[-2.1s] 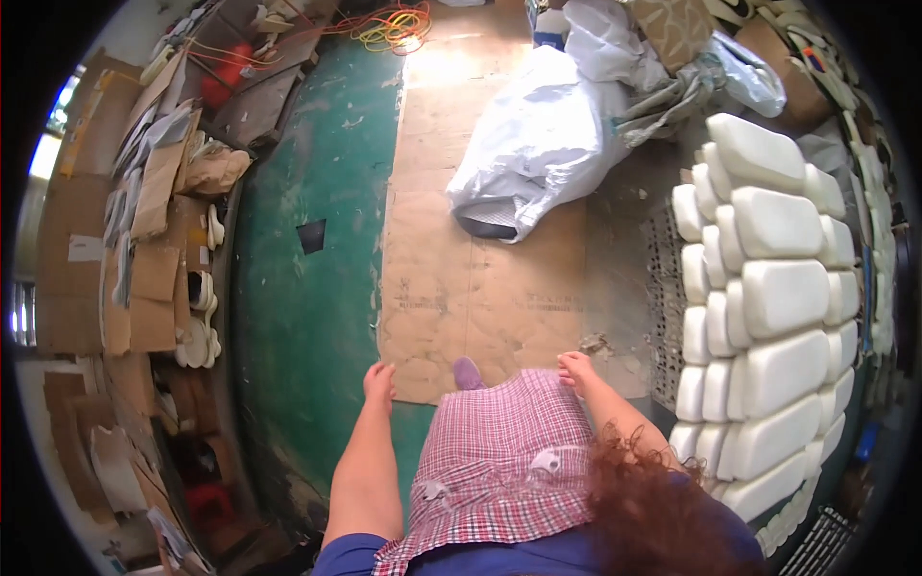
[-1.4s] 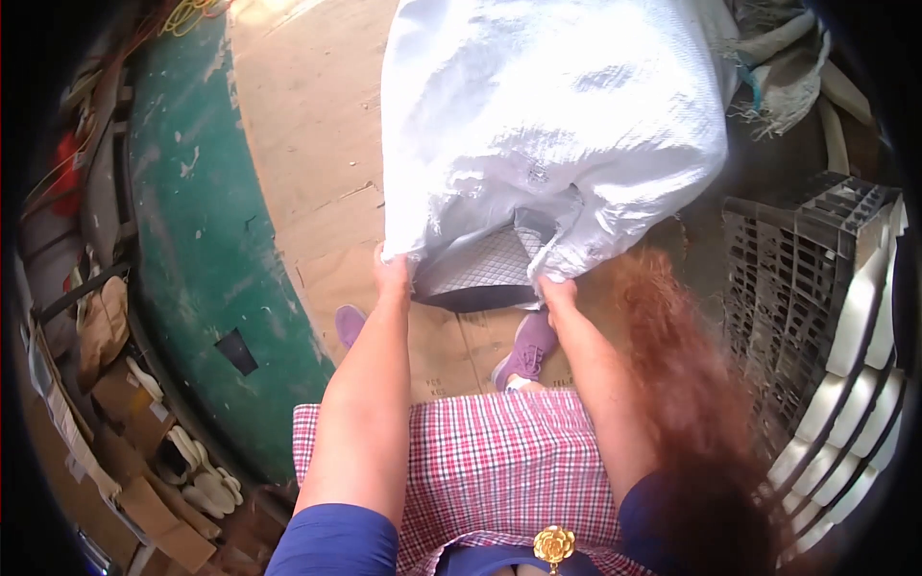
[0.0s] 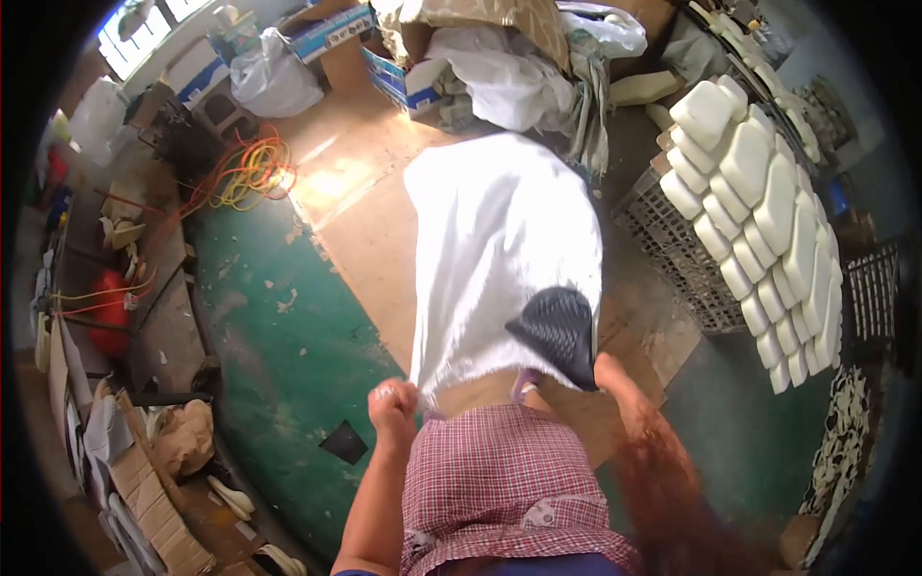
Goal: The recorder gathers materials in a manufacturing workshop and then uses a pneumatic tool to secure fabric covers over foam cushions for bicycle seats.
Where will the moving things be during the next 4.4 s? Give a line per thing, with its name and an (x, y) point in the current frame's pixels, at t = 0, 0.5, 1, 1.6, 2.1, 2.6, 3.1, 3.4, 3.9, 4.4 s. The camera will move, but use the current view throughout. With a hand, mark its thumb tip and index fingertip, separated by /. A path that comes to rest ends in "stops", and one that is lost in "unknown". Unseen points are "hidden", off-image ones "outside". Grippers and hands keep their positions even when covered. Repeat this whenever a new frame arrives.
filled white woven sack: (501, 252) (402, 502) outside (343, 542) (315, 530) (315, 530) hidden hidden hidden hidden
cardboard sheet with white saddle outlines: (483, 17) (483, 17) (483, 17) (483, 17) (483, 17) (483, 17) (483, 17) (483, 17) (490, 1) outside
left hand: (397, 393)/(399, 406) outside unknown
right hand: (594, 369)/(597, 367) (479, 572)/(479, 564) outside (484, 561)/(481, 552) (526, 491)/(523, 488) (479, 315)/(474, 315) (436, 154)/(436, 161) (494, 54)/(486, 65) (560, 12)/(556, 18) outside

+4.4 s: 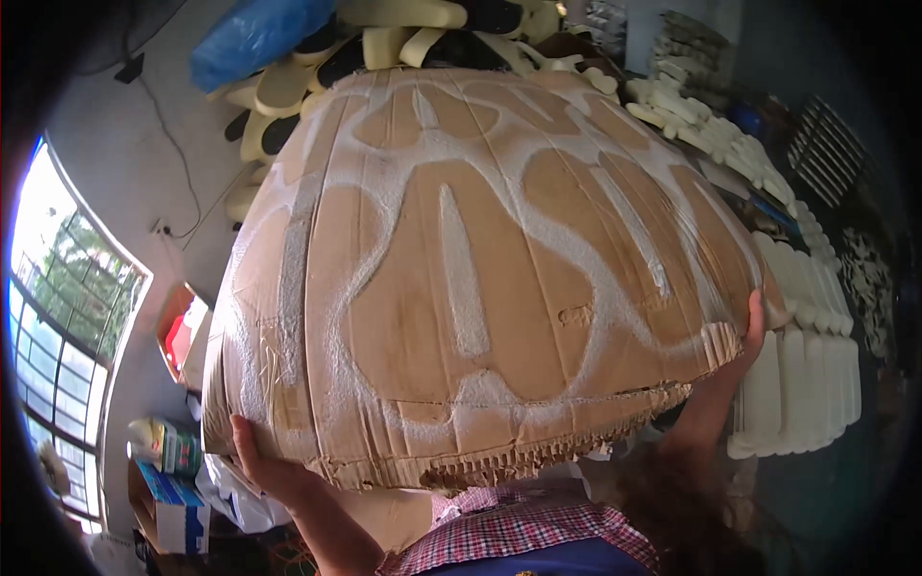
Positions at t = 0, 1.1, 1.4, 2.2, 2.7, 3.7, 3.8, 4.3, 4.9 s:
cardboard sheet with white saddle outlines: (483, 252) (519, 326) (492, 303) (479, 334) (439, 303) stops
empty white woven sack: hidden (476, 485) (476, 485) (622, 449) (569, 427) (522, 431) stops
frayed beige woven sack: (328, 342) (328, 342) (328, 342) (328, 342) (328, 342) (391, 340) (396, 343) (344, 382) (344, 382)
blue cardboard box of saddle parts: (410, 465) (410, 465) (410, 465) (410, 465) (410, 465) (370, 531) (371, 545) outside outside
black saddle with white trim: hidden hidden hidden hidden hidden (368, 479) (377, 500) outside outside
left hand: (232, 421)/(238, 401) (431, 464)/(434, 461) (362, 373)/(363, 369) (293, 315)/(301, 315) (412, 486)/(412, 495) outside outside outside outside
right hand: (760, 294)/(740, 271) (647, 354)/(645, 352) (587, 341)/(580, 344) (693, 399)/(697, 399) (602, 412)/(594, 396) (496, 335)/(491, 333) (510, 331)/(501, 328) (357, 477)/(345, 471) (378, 541)/(380, 539)

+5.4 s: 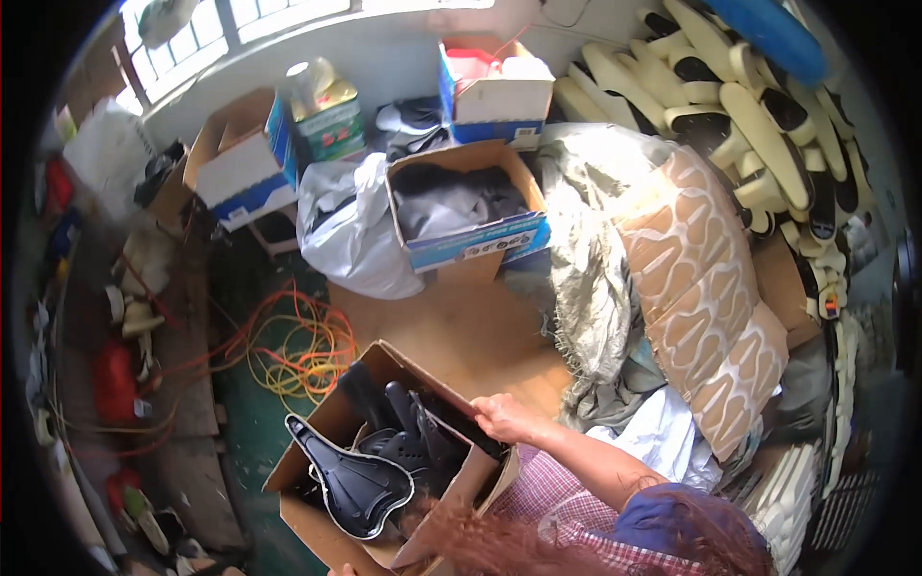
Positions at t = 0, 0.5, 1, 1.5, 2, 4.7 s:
blue cardboard box of saddle parts: (392, 468) (559, 153) (593, 106) (588, 97) (599, 107) hidden
black saddle with white trim: (354, 482) (545, 133) (572, 57) (555, 52) (548, 59) hidden
left hand: (348, 565)/(344, 566) (484, 261)/(486, 263) (562, 121)/(560, 126) (590, 92)/(584, 106) (535, 53)/(531, 58) outside
right hand: (481, 414)/(478, 411) (670, 105)/(666, 98) (637, 119)/(643, 122) (632, 109)/(638, 115) (608, 321)/(607, 322) unknown

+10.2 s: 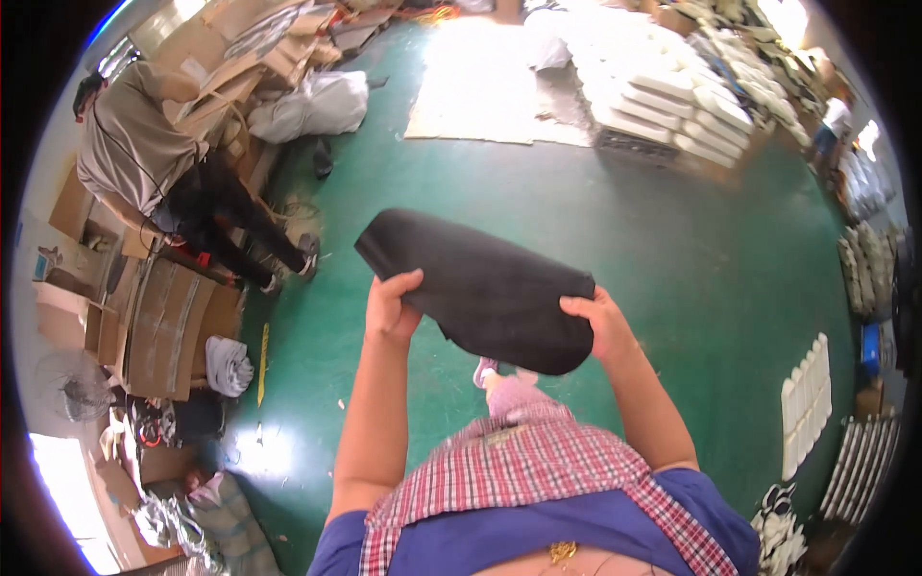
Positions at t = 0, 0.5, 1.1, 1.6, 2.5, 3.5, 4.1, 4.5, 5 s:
black fabric seat cover: (483, 291) (408, 60) (477, 20) (489, 0) outside hidden hidden hidden hidden
left hand: (418, 276)/(414, 246) (341, 149)/(343, 152) (389, 87)/(388, 91) (391, 54)/(392, 55) (436, 9)/(435, 11) outside (468, 0)/(469, 3) (459, 14)/(461, 15) (363, 13)/(362, 15)
right hand: (567, 301)/(554, 286) (434, 54)/(432, 58) (494, 27)/(494, 29) (503, 6)/(503, 7) outside outside outside outside outside

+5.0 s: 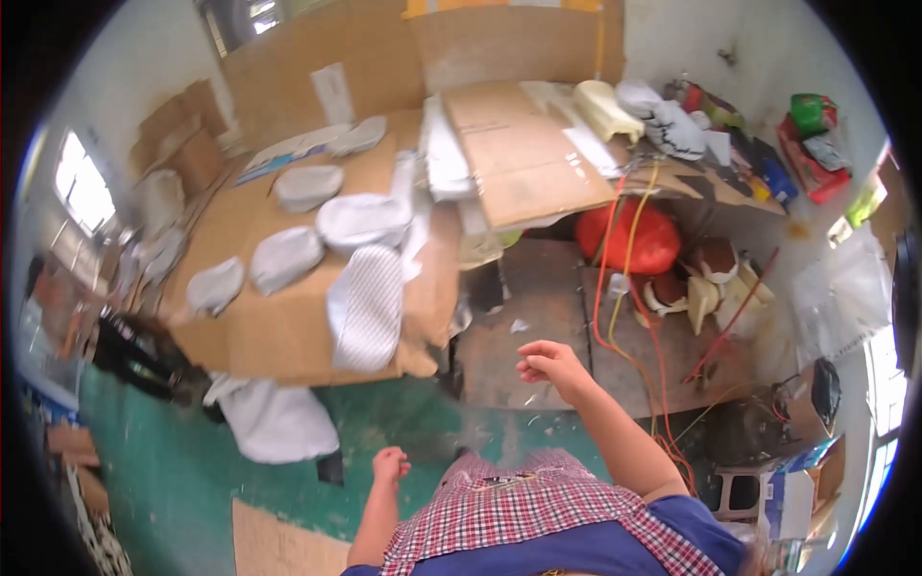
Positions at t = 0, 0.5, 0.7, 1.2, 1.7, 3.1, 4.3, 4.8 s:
grey quilted seat cover: (640, 99) (640, 99) (640, 99) (645, 101) (645, 68) (529, 137) (529, 137) hidden
left hand: (401, 456)/(402, 453) (477, 238)/(471, 237) (458, 236)/(451, 237) (457, 198)/(451, 201) (633, 87)/(641, 98) (513, 206)/(489, 215) (659, 517)/(661, 521) (701, 434)/(701, 431)
right hand: (532, 362)/(523, 355) (627, 224)/(623, 222) (655, 149)/(654, 147) (668, 119)/(674, 128) (660, 80)/(662, 82) (556, 113)/(553, 103) (469, 266)/(465, 268) (502, 273)/(498, 278)

